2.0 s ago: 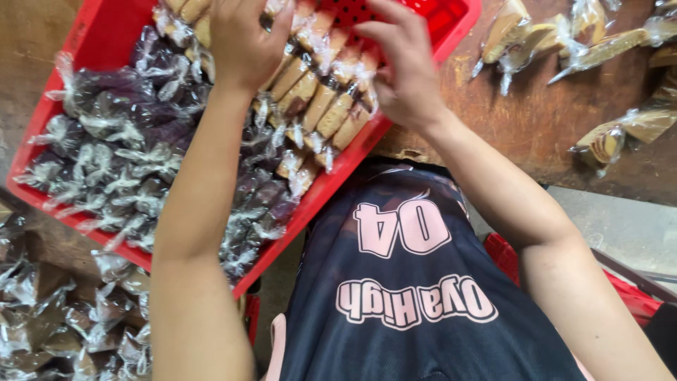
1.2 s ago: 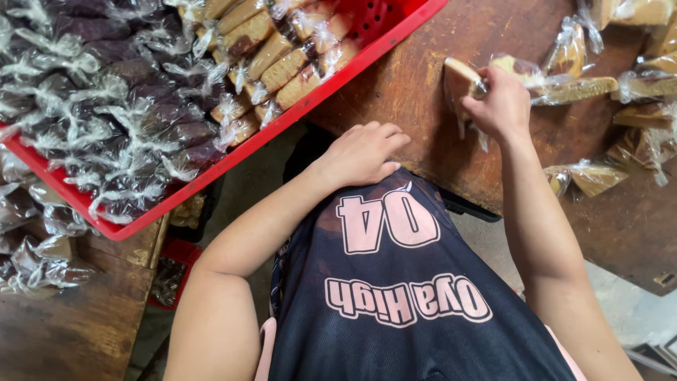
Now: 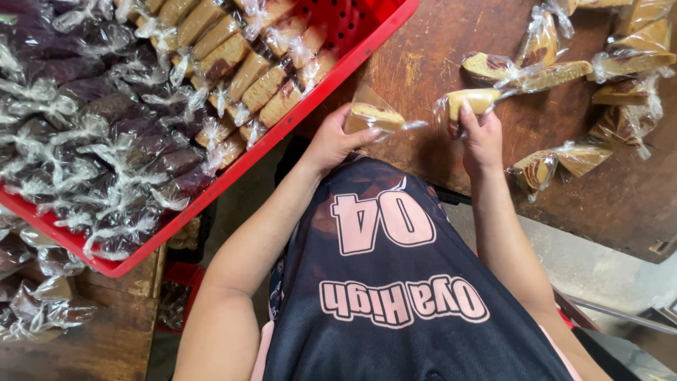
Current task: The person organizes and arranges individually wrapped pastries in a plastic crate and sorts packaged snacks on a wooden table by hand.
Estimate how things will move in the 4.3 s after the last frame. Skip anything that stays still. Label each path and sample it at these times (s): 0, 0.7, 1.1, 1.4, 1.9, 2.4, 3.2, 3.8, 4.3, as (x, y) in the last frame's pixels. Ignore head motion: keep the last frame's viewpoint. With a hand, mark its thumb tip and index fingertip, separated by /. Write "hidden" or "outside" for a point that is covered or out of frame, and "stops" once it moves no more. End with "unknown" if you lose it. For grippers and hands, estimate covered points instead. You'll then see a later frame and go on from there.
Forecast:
wrapped yellow cake slice: (376, 114) (400, 134) (399, 165) (278, 151) (243, 145) (246, 140) (263, 135) (262, 129) (246, 119)
wrapped yellow cake slice: (471, 103) (401, 116) (385, 145) (252, 135) hidden hidden (248, 119) (247, 114) (234, 98)
left hand: (374, 131)/(373, 111) (413, 158)/(387, 95) (397, 147)/(398, 119) (298, 172)/(259, 119) (236, 161)/(223, 117) (244, 158)/(224, 115) (255, 156)/(234, 124) (254, 145)/(232, 103) (236, 135)/(205, 80)
right hand: (465, 105)/(460, 100) (447, 94)/(423, 93) (408, 134)/(414, 124) (350, 114)/(352, 96) (277, 74)/(286, 73) (277, 73)/(288, 76) (296, 10)/(301, 4) (280, 71)/outside (284, 74)/outside

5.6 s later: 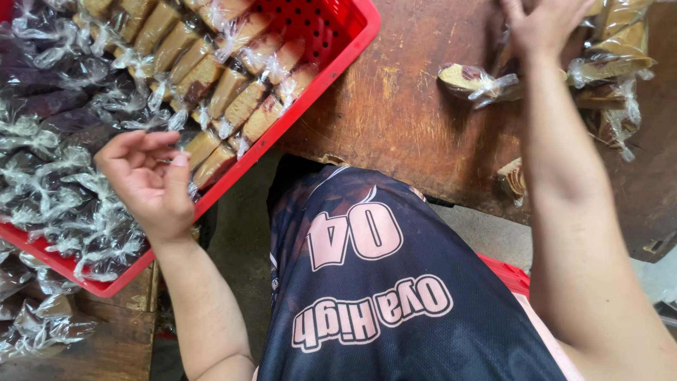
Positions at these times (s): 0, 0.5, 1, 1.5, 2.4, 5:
wrapped marble cake slice: (465, 79) (465, 79) (396, 88) (392, 89) (388, 90) outside
wrapped marble cake slice: hidden (489, 39) (460, 93) (421, 96) (414, 104) outside
wrapped marble cake wedge: (486, 30) (486, 30) (486, 30) (486, 30) (486, 30) (46, 133)
wrapped yellow cake slice: (567, 68) (567, 68) (567, 68) (567, 68) (554, 64) (32, 103)
left hand: (178, 153)/(138, 140) (425, 114)/(417, 61) (406, 100)/(388, 72) (415, 116)/(402, 67) (397, 135)/(417, 92) (11, 83)/outside
right hand: (512, 6)/outside (479, 46)/(486, 17) (438, 110)/(466, 83) (438, 103)/(440, 92) (553, 67)/(582, 59) (102, 132)/(49, 115)

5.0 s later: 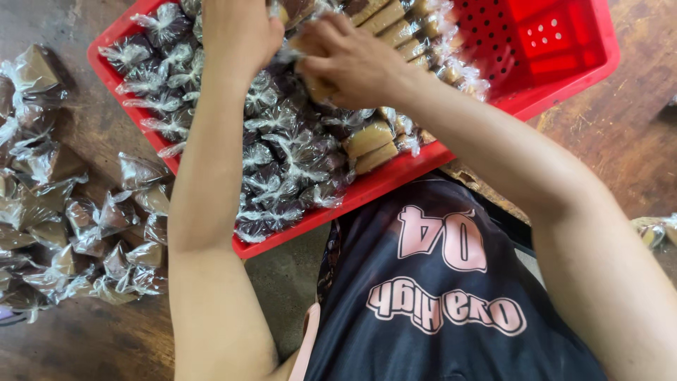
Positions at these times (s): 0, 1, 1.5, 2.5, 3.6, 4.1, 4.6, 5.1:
wrapped yellow cake slice: (307, 48) (436, 51) stops
wrapped yellow cake wedge: outside outside (593, 97) (509, 126) (518, 114) (541, 132) (450, 105) (343, 107)
wrapped marble cake wedge: hidden outside (672, 75) (587, 125) (546, 137) (566, 142) (476, 119) (359, 114)
wrapped yellow cake wedge: outside outside outside outside outside (669, 157) (616, 154) (605, 148)
wrapped marble cake slice: outside outside outside outside outside outside (660, 156) (654, 167)
left hand: (271, 21)/(261, 0) (437, 61)/(450, 5) (593, 174)/(613, 142) (555, 145)/(551, 132) (569, 172)/(600, 127) (572, 167)/(600, 149) (501, 160)/(528, 117) (403, 140)/(408, 89)
right hand: (333, 91)/(307, 62) outside (626, 105)/(665, 91) (627, 124)/(626, 116) outside outside (654, 145)/outside (646, 156)/(666, 157)

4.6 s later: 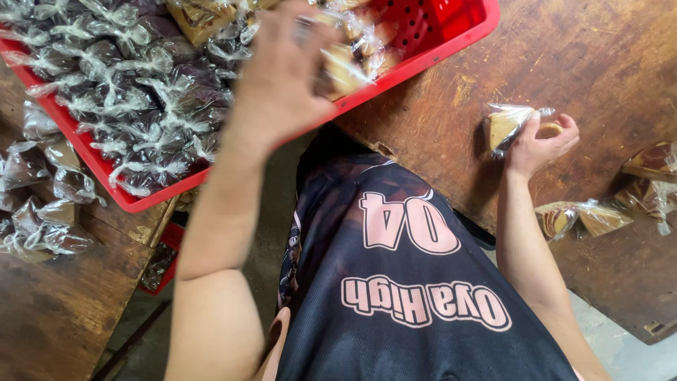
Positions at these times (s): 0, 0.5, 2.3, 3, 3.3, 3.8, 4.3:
wrapped yellow cake wedge: (323, 53) (212, 46) (213, 59) stops
wrapped marble cake wedge: (344, 69) (228, 56) (235, 57) stops
wrapped yellow cake wedge: (506, 125) (489, 116) (439, 108) (390, 108) (242, 109) (251, 105) (264, 122)
wrapped marble cake slice: (546, 129) (533, 138) (463, 124) (407, 114) (257, 105) (266, 99) (283, 119)
wrapped marble cake slice: (652, 162) (652, 162) (652, 162) (527, 92) (432, 84) (443, 88) (475, 85)
wrapped marble cake wedge: (647, 197) (647, 197) hidden (553, 102) (476, 94) (492, 99) (492, 99)
wrapped swirled cake wedge: (556, 219) (556, 219) (556, 219) (556, 219) (556, 219) (535, 219) (509, 161)
wrapped tan cake wedge: (603, 219) (603, 219) (603, 219) (603, 219) (603, 219) (574, 210) (557, 120)
left hand: (325, 102)/(332, 48) (238, 77)/(222, 12) (459, 139)/(477, 119) (382, 146)/(399, 88) (248, 132)/(244, 84) (266, 121)/(260, 83) (449, 145)/(478, 114)
right hand: (539, 116)/(563, 117) (523, 125)/(542, 128) outside/(663, 147) (517, 117)/(546, 108) (479, 116)/(501, 105) (560, 213)/(591, 215) (515, 158)/(534, 147)

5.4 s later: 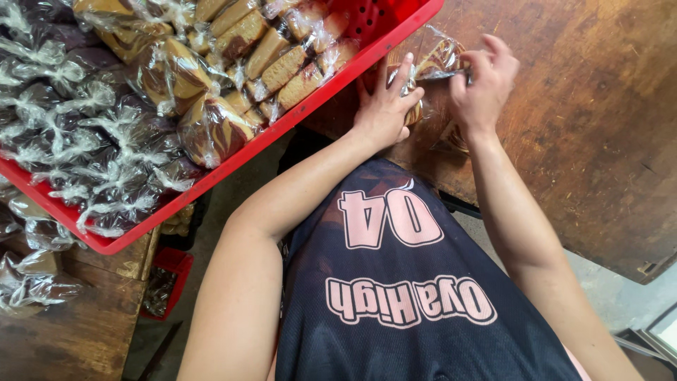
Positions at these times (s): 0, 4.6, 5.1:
left hand: (405, 133)/(423, 90) outside outside

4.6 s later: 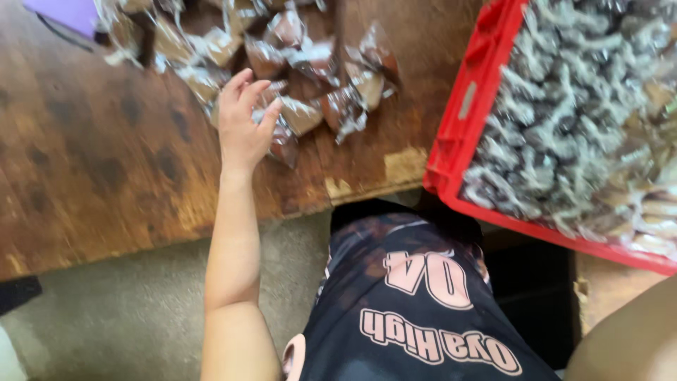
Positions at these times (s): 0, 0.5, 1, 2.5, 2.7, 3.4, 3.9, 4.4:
wrapped brown triangular pastry: hidden outside hidden (385, 161) (391, 165) (355, 164) (353, 159) (332, 169)
wrapped brown triangular pastry: hidden hidden hidden (301, 52) (307, 56) (295, 150) (307, 155) (304, 172)
left hand: (278, 105)/(267, 86) outside outside (329, 62)/(304, 51) (323, 59)/(301, 60) (308, 166)/(294, 140) (317, 177)/(320, 157) (301, 183)/(298, 168)

